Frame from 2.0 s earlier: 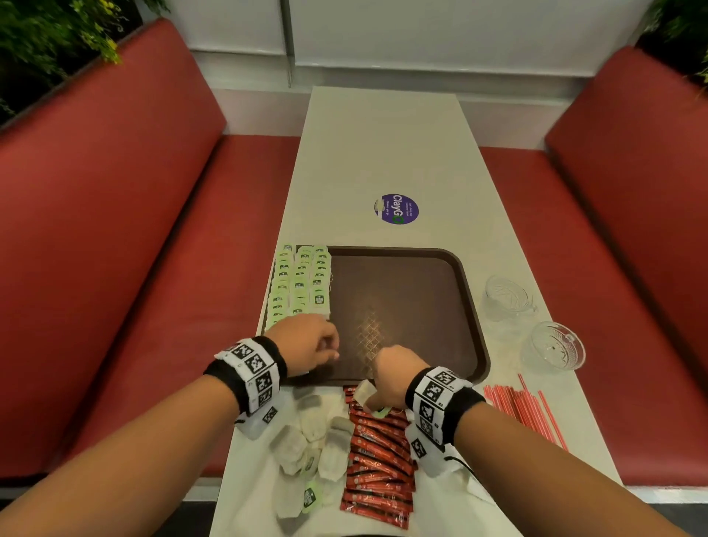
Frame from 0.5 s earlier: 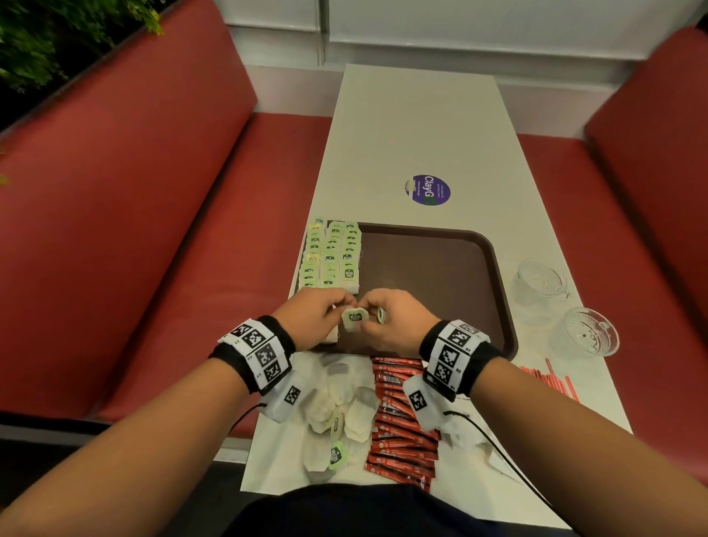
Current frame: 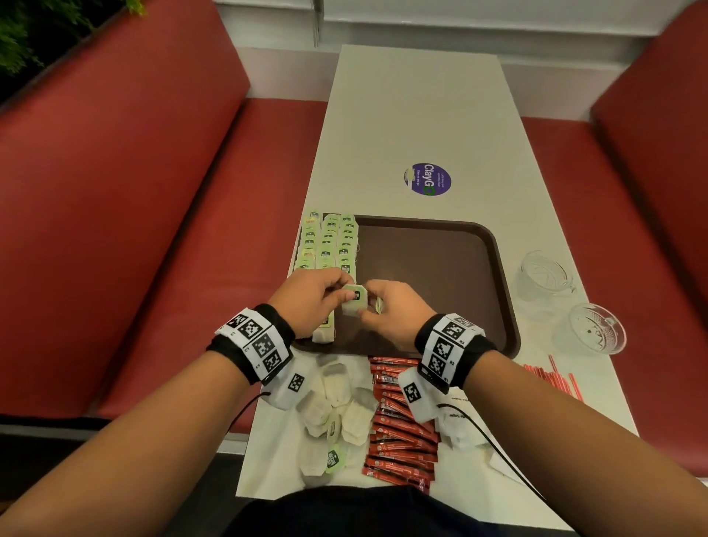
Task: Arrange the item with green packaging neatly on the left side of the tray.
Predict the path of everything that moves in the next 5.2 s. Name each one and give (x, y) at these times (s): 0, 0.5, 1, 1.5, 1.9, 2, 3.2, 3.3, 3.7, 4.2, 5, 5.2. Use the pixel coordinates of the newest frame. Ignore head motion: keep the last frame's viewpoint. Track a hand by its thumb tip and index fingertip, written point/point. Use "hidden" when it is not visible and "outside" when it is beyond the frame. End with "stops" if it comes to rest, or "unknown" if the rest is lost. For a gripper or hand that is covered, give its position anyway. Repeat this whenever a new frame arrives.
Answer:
tea bag with green tag: (354, 298) (347, 281) (349, 286) hidden hidden hidden hidden hidden hidden hidden hidden hidden
tea bag with green tag: (378, 304) (396, 302) (394, 300) (386, 283) (372, 290) (359, 279) (348, 293) (343, 287) (343, 287) (343, 287) (343, 287) hidden
tea bag with green tag: (336, 387) (336, 387) (336, 387) (336, 387) (336, 387) (336, 387) (336, 387) (336, 387) (334, 387) (340, 355) (350, 312) (345, 301)
tea bag with green tag: hidden hidden hidden hidden hidden hidden hidden hidden hidden (372, 355) (373, 314) (379, 308)
left hand: (350, 292)/(350, 293) (345, 271)/(344, 268) (360, 270)/(347, 260) (389, 285)/(385, 273) (372, 280)/(372, 278) (363, 269)/(363, 267) (364, 299)/(355, 297) (351, 336)/(352, 336) (326, 389)/(344, 370) (323, 353)/(330, 356) (351, 310)/(353, 308) (344, 294)/(345, 287)
right hand: (359, 312)/(362, 308) (387, 313)/(392, 307) (391, 310)/(395, 290) (375, 295)/(381, 278) (368, 300)/(377, 272) (368, 305)/(378, 275) (374, 365)/(375, 354) (365, 380)/(360, 368) (365, 406)/(350, 400) (381, 353)/(365, 354) (353, 320)/(359, 319) (369, 318)/(372, 301)

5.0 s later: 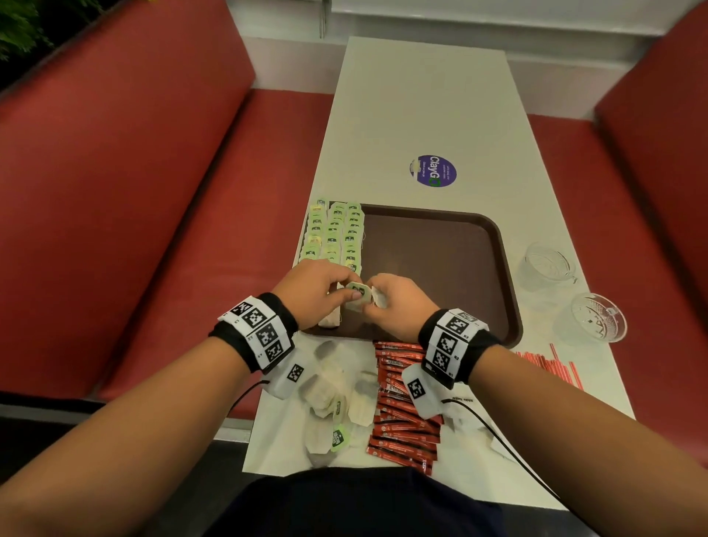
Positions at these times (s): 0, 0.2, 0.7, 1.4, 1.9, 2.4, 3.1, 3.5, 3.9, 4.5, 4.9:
tea bag with green tag: (379, 298) (386, 293) (386, 295) (376, 296) (354, 284) stops
tea bag with green tag: (316, 392) (316, 392) (316, 392) (316, 392) (316, 392) (316, 392) (319, 393) (320, 390) (307, 366) (276, 342) (271, 348)
tea bag with green tag: (329, 359) (329, 359) (329, 359) (329, 359) (329, 359) (329, 359) hidden hidden hidden (317, 373) (316, 373)
left hand: (358, 293)/(361, 291) (351, 278)/(352, 272) (354, 274)/(347, 259) (388, 273)/(380, 277) (359, 275)/(358, 275) (362, 294)/(356, 278) (311, 396)/(318, 380) (312, 395)/(313, 387) (298, 371)/(303, 368) (269, 349)/(272, 347) (261, 351)/(264, 347)
right hand: (360, 303)/(366, 302) (376, 302)/(379, 285) (383, 300)/(386, 301) (374, 284)/(387, 269) (378, 311)/(381, 295) (384, 332)/(383, 338) (345, 373)/(329, 360) (339, 365)/(318, 364) (332, 370)/(340, 369) (330, 353)/(308, 359) (322, 357)/(325, 358)

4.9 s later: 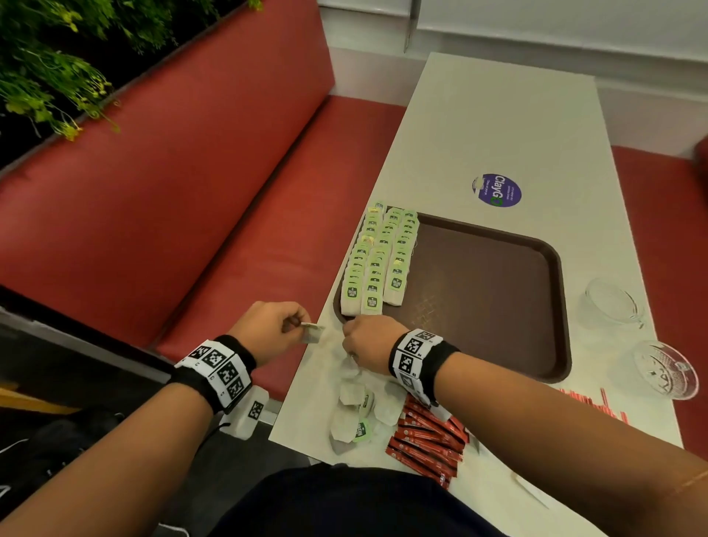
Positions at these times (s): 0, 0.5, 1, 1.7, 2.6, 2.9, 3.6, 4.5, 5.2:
tea bag with green tag: (312, 332) (352, 312) (394, 300) (396, 302) hidden hidden hidden hidden hidden
tea bag with green tag: (350, 364) (381, 321) (418, 314) (424, 307) (395, 311) stops
tea bag with green tag: (352, 393) (352, 393) (352, 393) (352, 393) (352, 393) (352, 393) (352, 393) (353, 399) (376, 320)
tea bag with green tag: (388, 409) (388, 409) (388, 409) (388, 409) (388, 409) (388, 409) (388, 409) (384, 415) (415, 328)
left hand: (304, 332)/(307, 329) (345, 316)/(348, 314) (394, 294)/(394, 291) (399, 311)/(398, 296) (402, 301)/(399, 297) (396, 304)/(384, 289) (382, 303)/(381, 301) (356, 420)/(369, 403) (373, 310)/(382, 303)
right hand: (358, 351)/(359, 352) (385, 333)/(374, 310) (398, 319)/(407, 314) (420, 311)/(426, 310) (419, 316)/(414, 312) (410, 311)/(406, 301) (398, 319)/(394, 309) (384, 444)/(386, 412) (410, 332)/(420, 339)

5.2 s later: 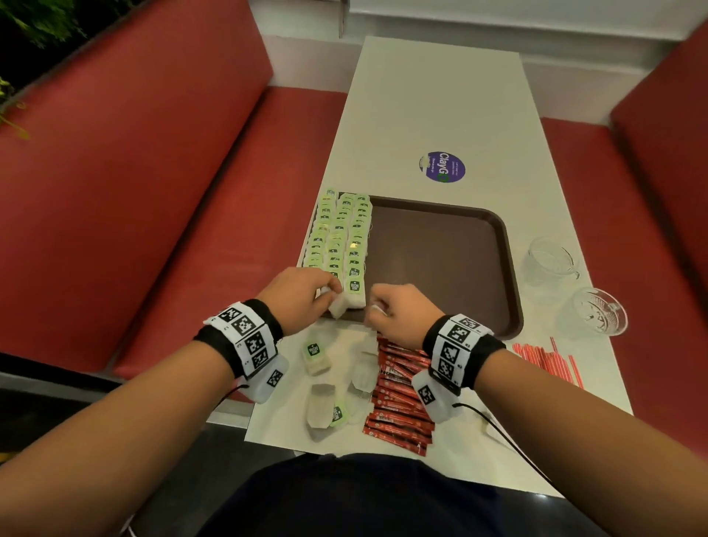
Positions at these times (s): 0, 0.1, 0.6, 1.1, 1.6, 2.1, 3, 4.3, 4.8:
tea bag with green tag: (338, 304) (332, 293) (355, 301) (355, 296) (354, 296) hidden hidden hidden hidden
tea bag with green tag: (377, 307) (381, 301) (383, 301) (370, 308) (364, 279) (353, 291) (351, 298) stops
tea bag with green tag: (315, 355) (315, 355) (315, 355) (315, 355) (315, 355) (315, 355) (315, 355) (325, 290) (329, 297)
tea bag with green tag: (364, 373) (364, 373) (364, 373) (364, 373) (364, 373) (364, 373) (364, 373) (362, 331) (362, 310)
left hand: (334, 295)/(342, 287) (342, 297)/(349, 280) (355, 285)/(351, 284) (348, 306)/(350, 292) (368, 284)/(368, 278) (350, 278)/(357, 278) (347, 306)/(345, 296) (323, 282)/(325, 278) (328, 302)/(326, 288)
right hand: (372, 311)/(382, 316) (376, 303)/(387, 308) (380, 303)/(382, 310) (373, 314)/(368, 320) (369, 286)/(375, 279) (377, 295)/(371, 286) (366, 311)/(369, 310) (364, 333)/(359, 331) (358, 324)/(354, 303)

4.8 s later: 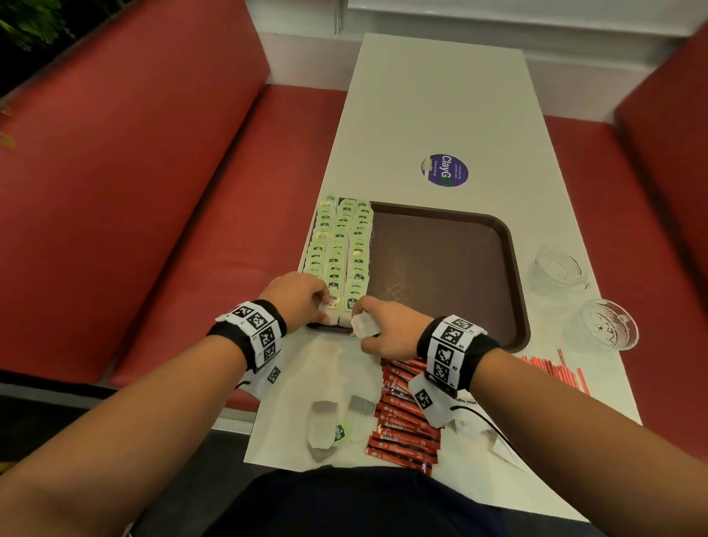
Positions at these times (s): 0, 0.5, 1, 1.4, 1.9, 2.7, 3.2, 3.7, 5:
tea bag with green tag: (364, 324) (368, 305) (348, 290) (330, 306) (330, 308) stops
tea bag with green tag: (322, 425) (322, 425) (322, 425) (322, 425) (322, 425) (319, 430) (318, 395) (307, 302) hidden
tea bag with green tag: (360, 413) (360, 413) (360, 413) (360, 413) (360, 413) (353, 424) (343, 382) (359, 350) (350, 295)
left hand: (329, 315)/(327, 301) (340, 310)/(337, 293) (350, 278)/(348, 281) (333, 299)/(329, 296) (334, 315)/(326, 306) (321, 459)/(326, 424) (319, 402)/(318, 393) (300, 285)/(311, 290) (351, 295)/(347, 289)
right hand: (361, 340)/(356, 318) (360, 312)/(366, 311) (352, 302)/(362, 304) (367, 305)/(373, 316) (358, 309)/(372, 313) (354, 424)/(349, 413) (363, 396)/(349, 381) (364, 356)/(355, 338) (345, 300)/(353, 300)

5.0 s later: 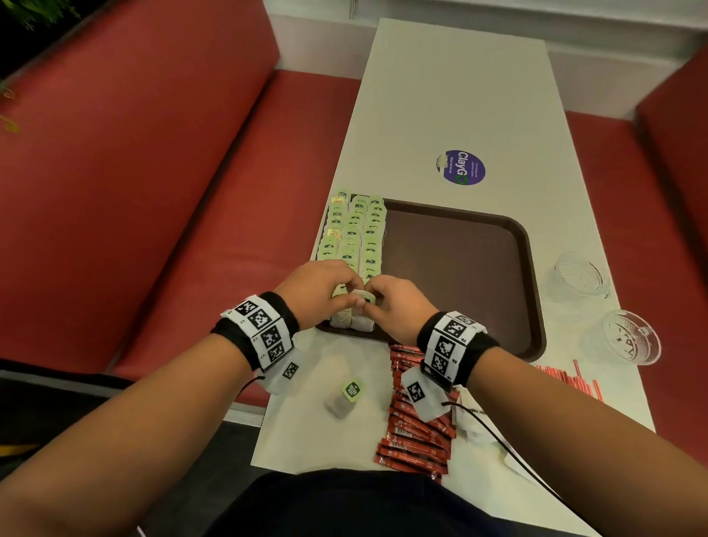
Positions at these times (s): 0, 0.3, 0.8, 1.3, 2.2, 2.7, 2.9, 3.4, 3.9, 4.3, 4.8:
tea bag with green tag: (362, 298) (350, 299) (344, 316) hidden hidden hidden hidden hidden (339, 313) stops
tea bag with green tag: (346, 396) (346, 396) (346, 396) (346, 396) (362, 334) (365, 309) (364, 304) (363, 314) stops
left hand: (364, 299)/(360, 292) (348, 285)/(345, 288) (350, 324)/(348, 306) (355, 343)/(353, 330) (364, 355)/(360, 331) (364, 308)/(357, 297) (361, 302)/(358, 287) (364, 314)/(354, 301) (314, 260)/(315, 256) (315, 255)/(315, 256) (322, 207)/(330, 208)
right hand: (358, 303)/(366, 303) (365, 303)/(368, 297) (368, 302)/(366, 286) (373, 302)/(373, 279) (365, 331)/(373, 333) (392, 309)/(387, 284) (388, 306)/(381, 293) (384, 308)/(374, 302) (394, 279)/(389, 280) (378, 262)/(375, 267) (378, 232)/(373, 224)

